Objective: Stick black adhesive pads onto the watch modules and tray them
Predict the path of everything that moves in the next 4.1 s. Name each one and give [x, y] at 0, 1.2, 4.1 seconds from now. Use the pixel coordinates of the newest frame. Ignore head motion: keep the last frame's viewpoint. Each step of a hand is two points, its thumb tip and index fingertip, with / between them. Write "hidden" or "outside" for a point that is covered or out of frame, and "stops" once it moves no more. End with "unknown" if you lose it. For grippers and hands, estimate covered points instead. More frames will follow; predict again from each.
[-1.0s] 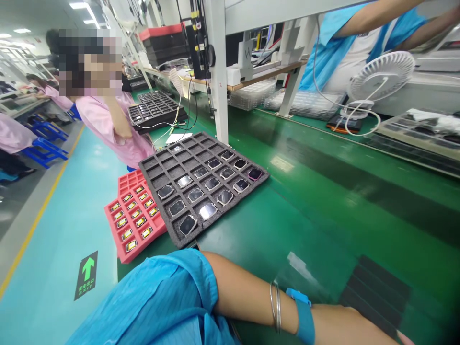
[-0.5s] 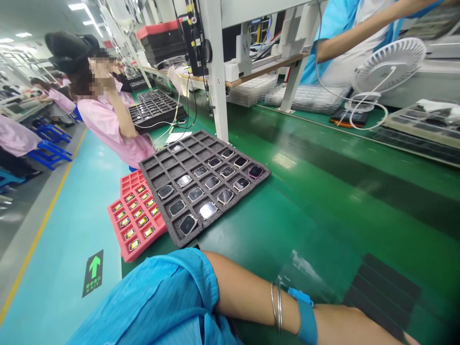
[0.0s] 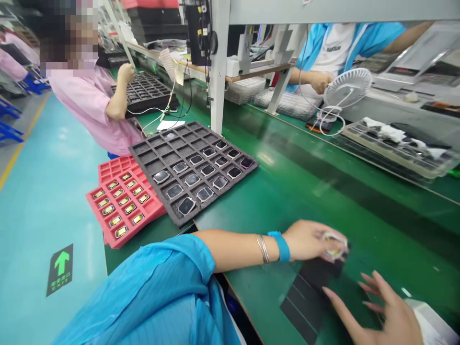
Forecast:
silver watch module with yellow battery: [333, 246] outside hidden
left hand: [347, 247]/[349, 243] [288, 216]/[289, 198] unknown
right hand: [328, 289]/[365, 266] outside unknown

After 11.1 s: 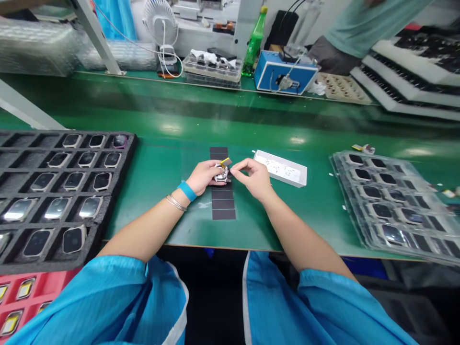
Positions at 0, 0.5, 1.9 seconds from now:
right hand: [230, 170]/[235, 172] [225, 178]/[233, 172] [225, 170]/[222, 172]

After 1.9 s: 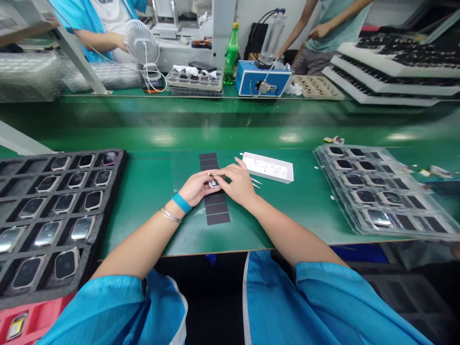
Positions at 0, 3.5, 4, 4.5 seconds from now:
silver watch module with yellow battery: hidden hidden [311, 112] [221, 158]
right hand: [214, 175]/[212, 178] [314, 127]/[321, 128] [306, 115]/[310, 107] [216, 166]/[223, 151]

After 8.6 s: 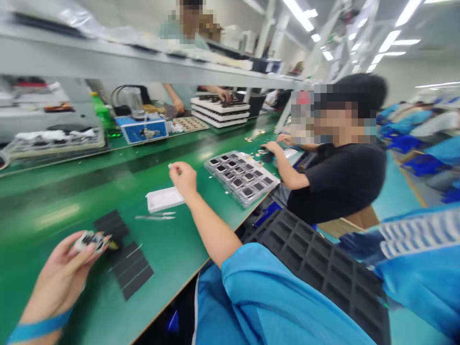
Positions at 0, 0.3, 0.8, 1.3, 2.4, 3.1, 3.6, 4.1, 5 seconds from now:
silver watch module with yellow battery: hidden [93, 242] [93, 242] [93, 240] [115, 245] [92, 247] [99, 243] [97, 246] [109, 250]
black adhesive pad: hidden hidden hidden hidden hidden [122, 240] [122, 240] [116, 244] [109, 249]
right hand: [174, 168]/[170, 167] [173, 183]/[169, 185] [109, 236]/[110, 237] [109, 237]/[108, 232] [110, 237]/[107, 228] [127, 237]/[125, 241] [121, 240]/[121, 242] [117, 243]/[119, 244] [103, 253]/[120, 237]

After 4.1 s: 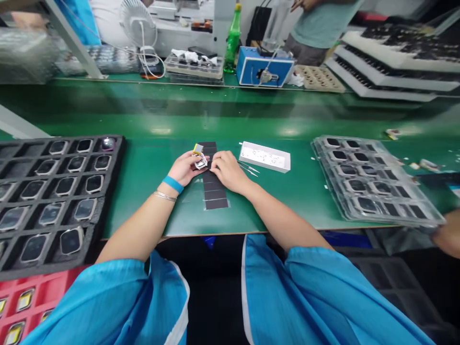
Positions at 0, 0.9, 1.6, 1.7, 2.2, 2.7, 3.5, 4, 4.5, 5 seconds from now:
silver watch module with yellow battery: [201, 161] [207, 169] [206, 170] [206, 169] [210, 168] [207, 169] [207, 163] [209, 163] [209, 162] [198, 155]
left hand: [203, 158]/[201, 154] [214, 164]/[213, 159] [211, 164]/[212, 161] [211, 164]/[211, 161] [212, 165]/[214, 159] [213, 167]/[214, 161] [207, 163]/[211, 153] [214, 164]/[214, 154] [213, 161]/[213, 154] [207, 163]/[199, 142]
right hand: [211, 167]/[212, 169] [207, 169]/[218, 164] [210, 170]/[214, 167] [210, 170]/[213, 169] [213, 158]/[215, 159] [212, 161]/[212, 162] [210, 167]/[207, 168] [210, 169]/[210, 153] [209, 168]/[208, 153] [214, 162]/[212, 158]

